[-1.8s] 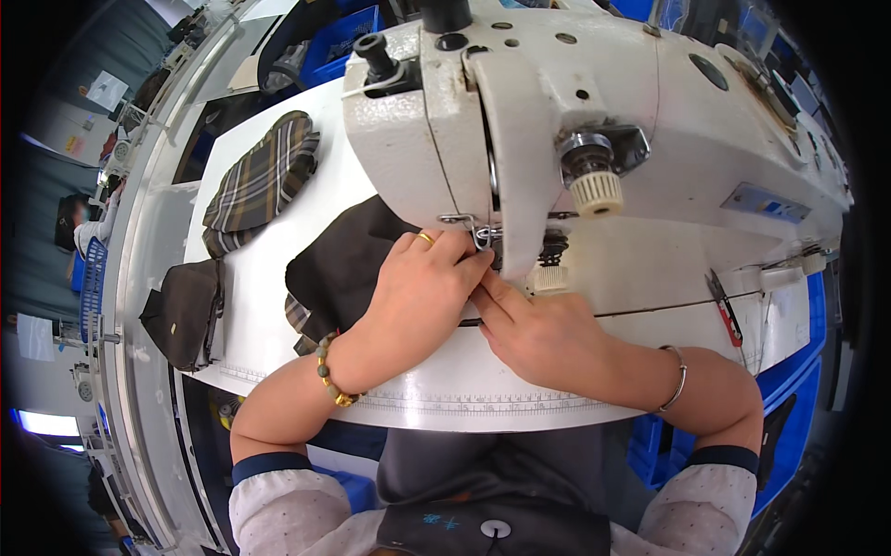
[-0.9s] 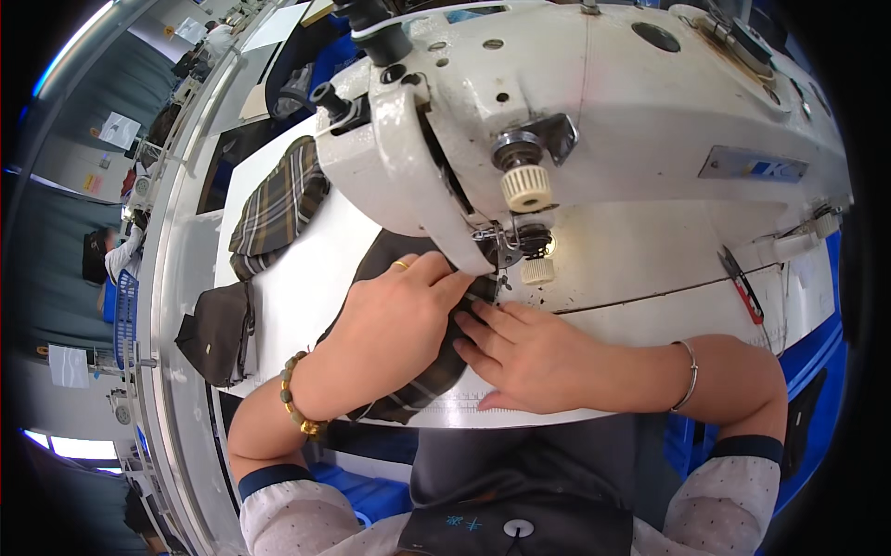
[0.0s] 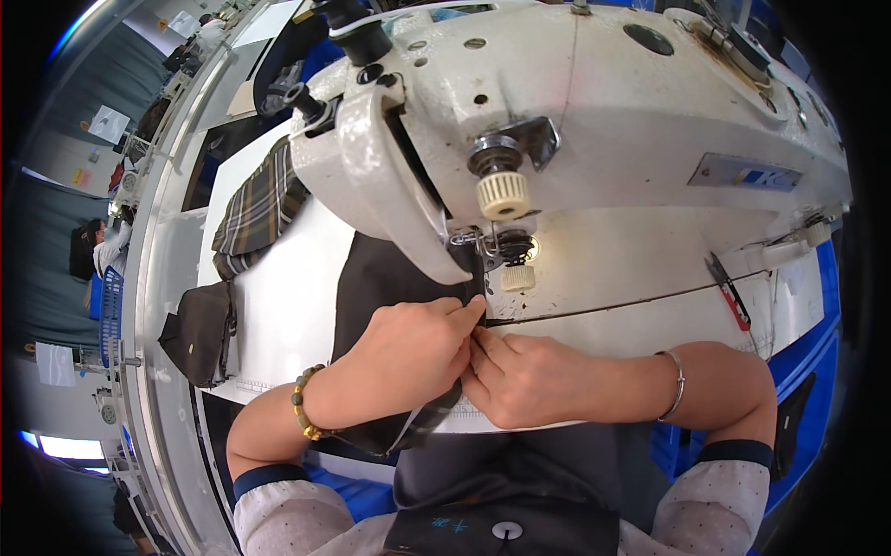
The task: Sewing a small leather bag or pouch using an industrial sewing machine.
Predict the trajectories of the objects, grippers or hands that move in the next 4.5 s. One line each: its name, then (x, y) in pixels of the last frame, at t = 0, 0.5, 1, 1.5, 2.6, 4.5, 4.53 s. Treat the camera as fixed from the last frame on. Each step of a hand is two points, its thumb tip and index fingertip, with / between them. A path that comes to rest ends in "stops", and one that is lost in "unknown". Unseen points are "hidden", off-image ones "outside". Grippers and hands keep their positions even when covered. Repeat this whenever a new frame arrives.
dark fabric panel with plaid backing: (397, 299) (406, 313) (410, 311) (398, 260) (408, 267) (375, 235) (373, 236)
left hand: (458, 343)/(476, 306) (442, 376)/(469, 323) (457, 376)/(483, 323) (464, 321)/(467, 275) (455, 356)/(483, 335) (456, 304)/(457, 292) (457, 304)/(457, 293)
right hand: (492, 382)/(485, 360) (490, 386)/(484, 365) (497, 381)/(492, 363) (499, 341)/(493, 320) (508, 396)/(497, 367) (484, 362)/(468, 332) (484, 362)/(468, 332)

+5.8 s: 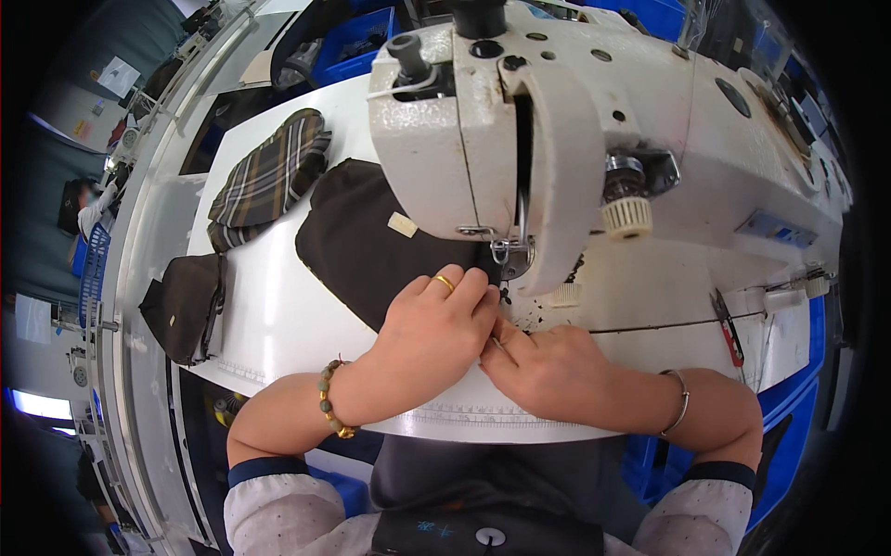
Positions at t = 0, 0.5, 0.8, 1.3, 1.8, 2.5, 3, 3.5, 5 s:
dark fabric panel with plaid backing: (383, 239) (361, 232) (385, 325) (435, 391) (441, 400) (439, 404) (412, 393) (387, 373) (374, 227)
left hand: (472, 324)/(490, 292) (466, 280)/(473, 267) (440, 330)/(405, 309) (449, 334)/(428, 303) (461, 346)/(454, 326) (465, 351)/(468, 334) (445, 343)/(454, 329) (452, 307)/(448, 281) (460, 287)/(476, 265)
right hand: (506, 362)/(493, 335) (498, 346)/(502, 316) (481, 370)/(499, 315) (491, 345)/(504, 334) (497, 342)/(514, 347) (499, 348)/(516, 353) (487, 344)/(506, 339) (503, 335)/(479, 317) (513, 307)/(500, 277)

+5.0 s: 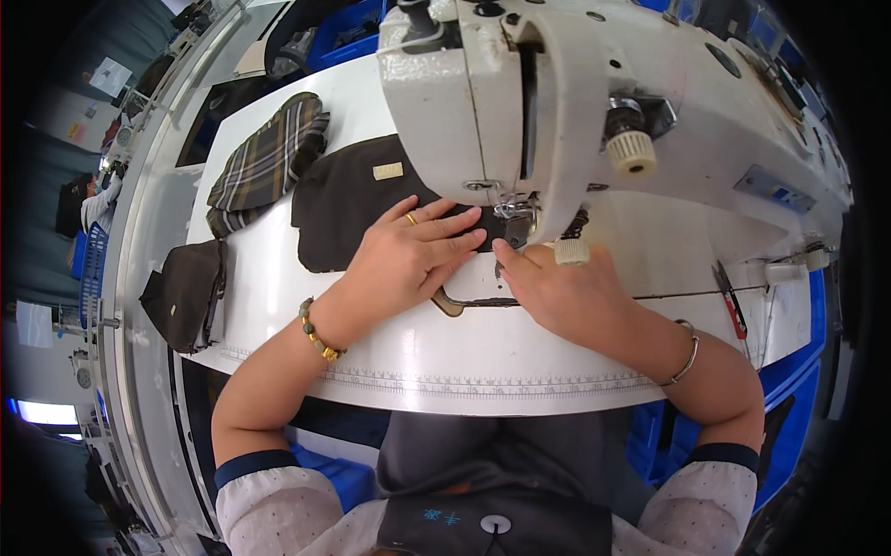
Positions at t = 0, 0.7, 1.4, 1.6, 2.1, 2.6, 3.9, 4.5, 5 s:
dark fabric panel with plaid backing: (376, 202) (376, 242) (425, 304) (425, 306) (428, 304) (428, 266) (403, 190) (398, 256) (400, 249)
left hand: (463, 259)/(479, 237) (461, 278)/(480, 241) (476, 420)/(475, 348) (456, 413)/(469, 392) (456, 420)/(471, 396) (478, 360)/(506, 318) (473, 259)/(487, 237) (513, 312)/(500, 256) (503, 291)/(500, 246)
right hand: (517, 278)/(503, 249) (516, 282)/(515, 261) (519, 284)/(514, 261) (517, 313)/(524, 307) (495, 408)/(495, 393) (513, 383)/(509, 360) (531, 280)/(518, 263) (542, 259)/(552, 260) (532, 253)/(533, 245)

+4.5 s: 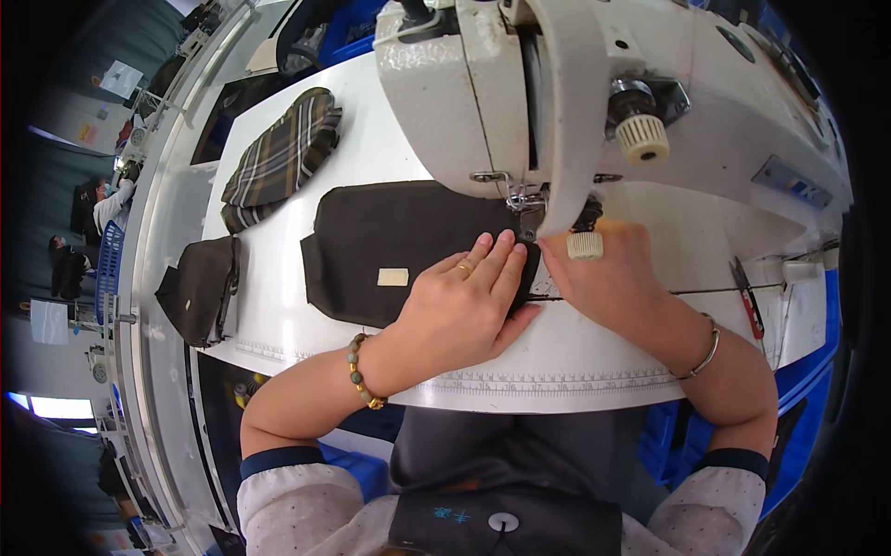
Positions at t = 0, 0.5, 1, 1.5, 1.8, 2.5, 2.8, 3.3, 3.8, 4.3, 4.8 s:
dark fabric panel with plaid backing: (411, 250) (413, 243) (476, 352) (763, 481) (766, 452) hidden hidden hidden hidden hidden hidden
plaid fabric panel: (281, 153) (281, 153) (281, 153) (281, 153) (281, 153) (269, 154) (258, 158) (389, 284) (402, 299) (402, 307) (419, 358)
dark fabric panel with small label: (198, 291) (198, 291) (198, 291) (198, 291) (198, 291) (198, 291) (198, 291) (198, 291) (196, 293) (198, 293) (143, 284)
left hand: (528, 307)/(514, 250) (517, 286)/(515, 240) (503, 420)/(507, 395) (461, 381)/(465, 333) (469, 387)/(472, 341) (324, 158)/(308, 146) (261, 156)/(267, 159) (461, 349)/(457, 286) (224, 270)/(232, 260) (223, 263)/(229, 261) (95, 290)/(96, 281)
right hand: (557, 253)/(568, 254) (547, 247)/(549, 239) (540, 372)/(528, 347) unknown

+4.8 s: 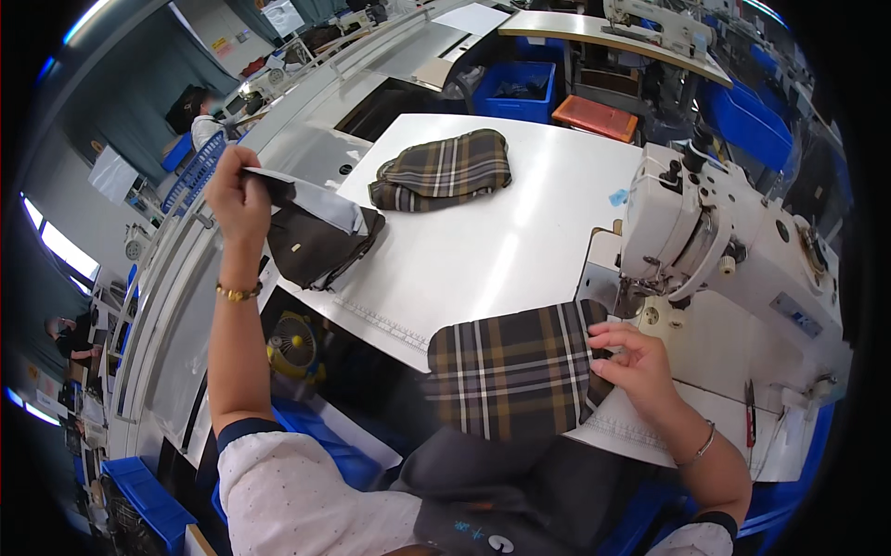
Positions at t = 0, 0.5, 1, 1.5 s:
dark fabric panel with small label: (306, 199) (538, 393) (524, 407) (531, 399)
left hand: (246, 172)/(256, 165) (587, 314)/(577, 318) (558, 328)/(549, 325) (551, 336)/(540, 312)
right hand: (595, 365)/(591, 344) (598, 358)/(609, 321) (584, 369)/(592, 353) (585, 371)/(590, 374)

